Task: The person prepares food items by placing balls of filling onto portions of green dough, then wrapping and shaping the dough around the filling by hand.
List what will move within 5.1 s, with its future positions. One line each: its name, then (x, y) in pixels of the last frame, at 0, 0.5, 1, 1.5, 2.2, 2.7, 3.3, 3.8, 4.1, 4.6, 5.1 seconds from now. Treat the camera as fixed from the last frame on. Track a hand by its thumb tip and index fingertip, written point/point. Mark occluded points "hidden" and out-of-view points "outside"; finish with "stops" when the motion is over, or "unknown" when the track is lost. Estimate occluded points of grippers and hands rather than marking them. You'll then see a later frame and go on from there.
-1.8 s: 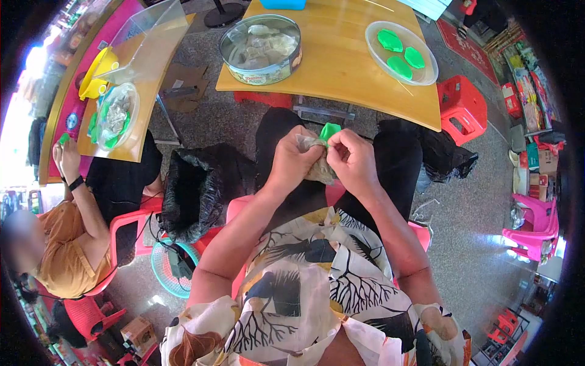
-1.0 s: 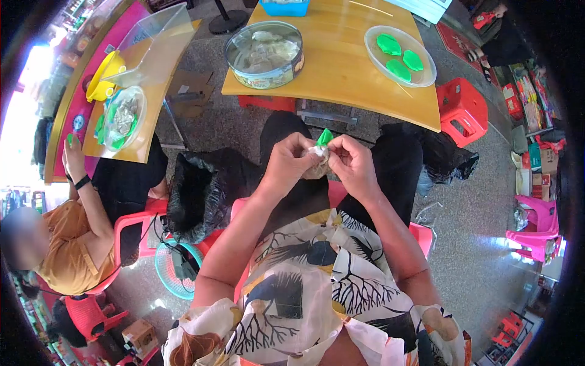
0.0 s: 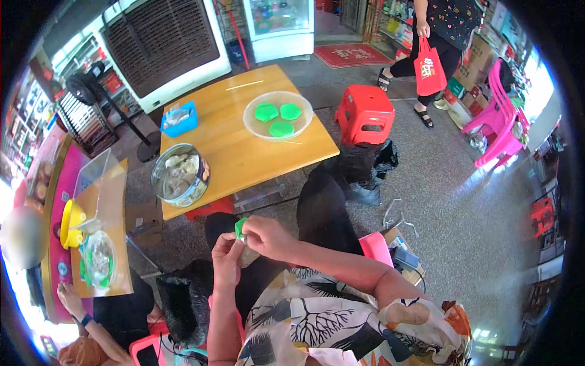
grey-white lump of filling: (245, 252) (250, 253) (252, 254) (254, 257) (259, 258) (255, 259) (259, 257) (257, 255) (256, 251) (254, 253) (252, 255)
left hand: (239, 240)/(239, 235) (242, 235)/(239, 234) (244, 235)/(241, 232) (246, 250)/(243, 241) (250, 245)/(247, 242) (246, 243)/(242, 242) (244, 246)/(238, 241) (241, 244)/(234, 240) stops
right hand: (249, 237)/(250, 232) (247, 237)/(248, 231) (251, 236)/(250, 232) (259, 244)/(256, 240) (256, 245)/(257, 240) (251, 250)/(252, 242) (246, 244)/(247, 240) (244, 241)/(246, 241) (244, 236)/(246, 234) (243, 241)/(240, 236) (240, 239)/(238, 235)

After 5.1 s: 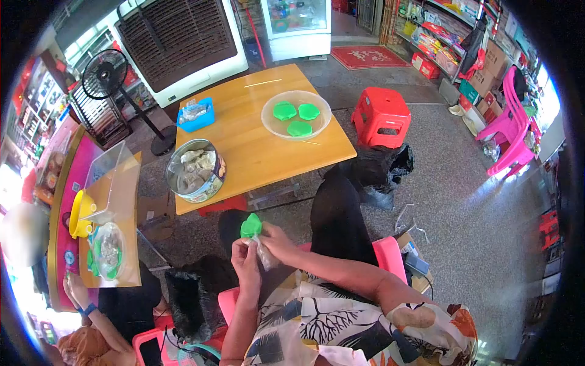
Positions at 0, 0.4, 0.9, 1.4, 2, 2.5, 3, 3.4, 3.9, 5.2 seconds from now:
green dough piece: (251, 226) (249, 219) (253, 222) (251, 223) (251, 225) (247, 222) (248, 224) (247, 224) (246, 229) (239, 237)
grey-white lump of filling: (266, 253) (264, 245) (262, 247) (256, 249) (263, 245) (270, 250) (250, 260) (260, 261) (254, 257) (267, 240)
left hand: (251, 243)/(249, 241) (256, 241)/(254, 236) (254, 238)/(245, 226) (246, 237)/(243, 237) (240, 238)/(244, 237) (270, 250)/(269, 251) (242, 248)/(248, 243) (255, 242)/(256, 240) (248, 235)/(248, 236) (232, 238)/(235, 244)
right hand: (255, 237)/(253, 233) (258, 229)/(251, 226) (258, 231)/(254, 229) (258, 228)/(254, 230) (262, 223)/(257, 224) (261, 224)/(260, 225) (259, 227)/(261, 225) (254, 234)/(253, 232) (254, 231)/(254, 231) (269, 234)/(265, 232)

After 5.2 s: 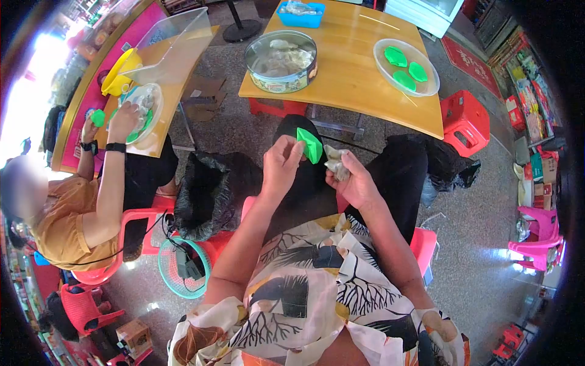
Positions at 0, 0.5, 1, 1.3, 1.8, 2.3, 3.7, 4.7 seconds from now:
green dough piece: (310, 145) (318, 158) (319, 145) (320, 148) (323, 150) (317, 147) stops
left hand: (302, 143)/(301, 151) (315, 153)/(309, 156) (316, 161)/(312, 160) (315, 161)/(314, 162) (314, 161)/(313, 163) (310, 155)/(307, 158) (307, 150)/(304, 146) (315, 158)/(313, 156)
right hand: (343, 159)/(338, 155) (325, 164)/(323, 157) (326, 157)/(322, 152) (322, 162)/(319, 158) (331, 153)/(326, 153) (321, 158)/(321, 161) (334, 145)/(328, 152) (329, 155)/(335, 153)

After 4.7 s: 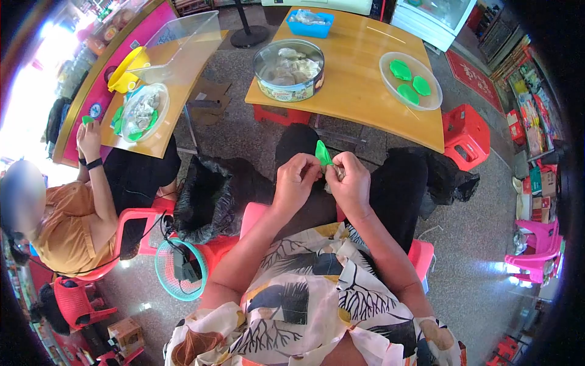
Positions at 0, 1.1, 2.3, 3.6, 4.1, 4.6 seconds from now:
green dough piece: (323, 154) (321, 156) (329, 165) (321, 189) (320, 194) (324, 198)
grey-white lump of filling: (335, 178) (332, 187) (332, 188) (344, 189) (340, 196) (345, 200)
left hand: (318, 167)/(316, 166) (323, 173)/(323, 172) (323, 178)/(322, 174) (327, 190)/(328, 179) (328, 195)/(329, 180) (331, 202)/(334, 189)
right hand: (332, 165)/(338, 163) (331, 171)/(331, 166) (331, 175)/(332, 174) (337, 194)/(340, 186) (333, 202)/(337, 192) (336, 202)/(338, 194)

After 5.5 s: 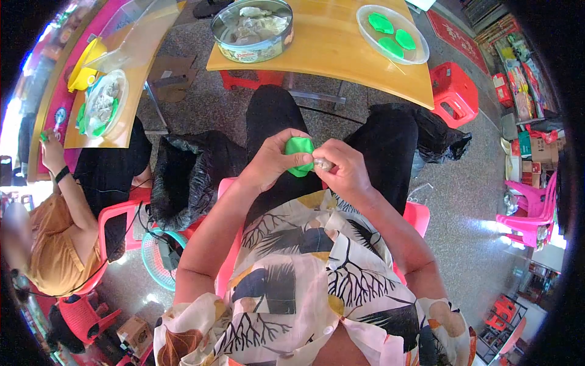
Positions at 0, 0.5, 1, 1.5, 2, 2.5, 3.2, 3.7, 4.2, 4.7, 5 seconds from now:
green dough piece: (300, 156) (305, 157) (299, 143) (297, 139) (298, 136) (293, 137) (293, 141) (290, 144) (290, 147) (286, 152) (287, 144)
grey-white lump of filling: (324, 164) (325, 164) (319, 153) (310, 156) (310, 152) (303, 157) (312, 135) (314, 144) (313, 147) (309, 153) (306, 147)
left hand: (312, 156)/(309, 140) (313, 154)/(309, 137) (308, 147)/(303, 129) (301, 142)/(297, 131) (299, 144)/(296, 127) (292, 141)/(293, 129) (306, 155)/(308, 137) (308, 165)/(307, 146) (306, 159)/(304, 143) (299, 157)/(300, 149) (294, 145)/(292, 129)
right hand: (318, 164)/(317, 153) (321, 161)/(317, 152) (308, 148)/(310, 144) (307, 143)/(306, 139) (304, 134)/(300, 134) (300, 143)/(299, 140) (301, 139)/(302, 132) (307, 147)/(305, 137) (307, 149)/(302, 139) (305, 158)/(304, 142) (303, 150)/(302, 143)

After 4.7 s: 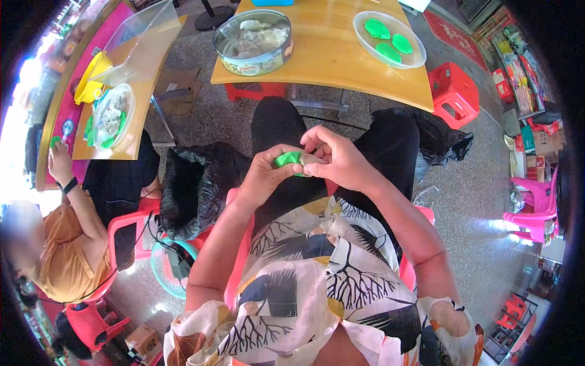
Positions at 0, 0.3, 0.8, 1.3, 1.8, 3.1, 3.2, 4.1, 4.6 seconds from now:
green dough piece: (290, 161) (291, 153) (295, 138) (297, 146) (294, 149) (303, 146) (301, 141) (299, 132) (301, 141)
grey-white lump of filling: (312, 161) (308, 156) (307, 154) (304, 164) (301, 164) (313, 158) (310, 155) (303, 147) (304, 159)
left hand: (303, 166)/(303, 158) (297, 154)/(294, 139) (294, 152)/(293, 152) (292, 160)/(291, 156) (293, 160)/(291, 157) (206, 140)/(181, 118) (213, 143)/(193, 118) (295, 144)/(291, 142) (300, 154)/(297, 150)
right hand: (308, 166)/(306, 151) (306, 158)/(304, 152) (306, 152)/(306, 146) (302, 160)/(305, 156) (304, 156)/(305, 148) (305, 145)/(308, 142) (304, 141)/(306, 137) (314, 142)/(311, 140) (308, 152)/(312, 150)

